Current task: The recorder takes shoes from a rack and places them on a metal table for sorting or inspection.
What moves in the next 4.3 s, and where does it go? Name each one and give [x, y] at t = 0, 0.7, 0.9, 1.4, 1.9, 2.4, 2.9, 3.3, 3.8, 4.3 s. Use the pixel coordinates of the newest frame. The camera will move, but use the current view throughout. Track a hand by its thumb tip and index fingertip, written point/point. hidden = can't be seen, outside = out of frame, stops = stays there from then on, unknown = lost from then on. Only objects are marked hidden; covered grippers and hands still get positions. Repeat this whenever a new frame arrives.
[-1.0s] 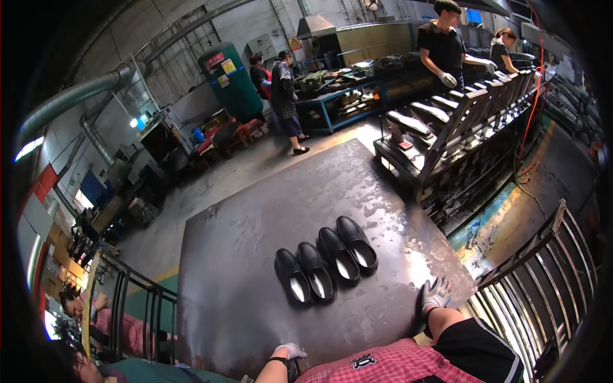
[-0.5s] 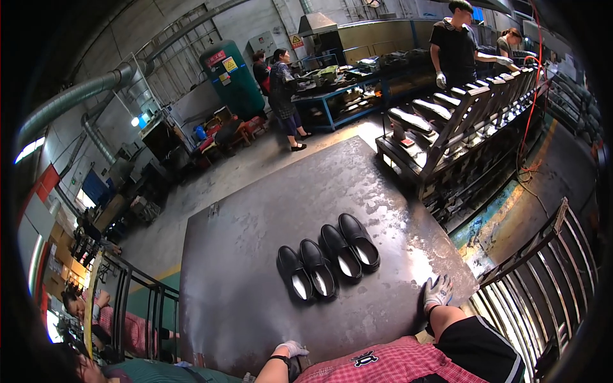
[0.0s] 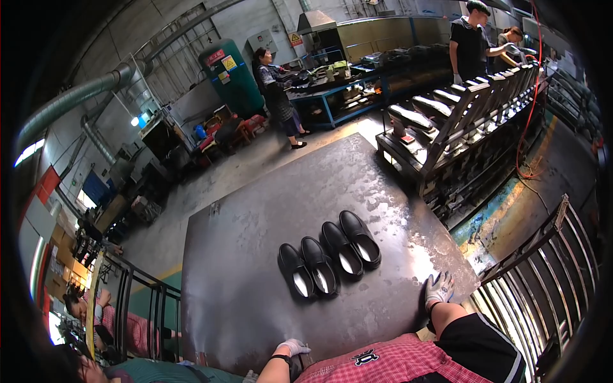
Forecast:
right hand: [431, 278]/[444, 273] [433, 277]/[445, 272] [433, 278]/[445, 272] [433, 278]/[444, 273] [433, 278]/[443, 273] [432, 278]/[444, 272] [432, 278]/[443, 273] [431, 278]/[443, 273] [436, 278]/[447, 272] [402, 293]/[415, 271]

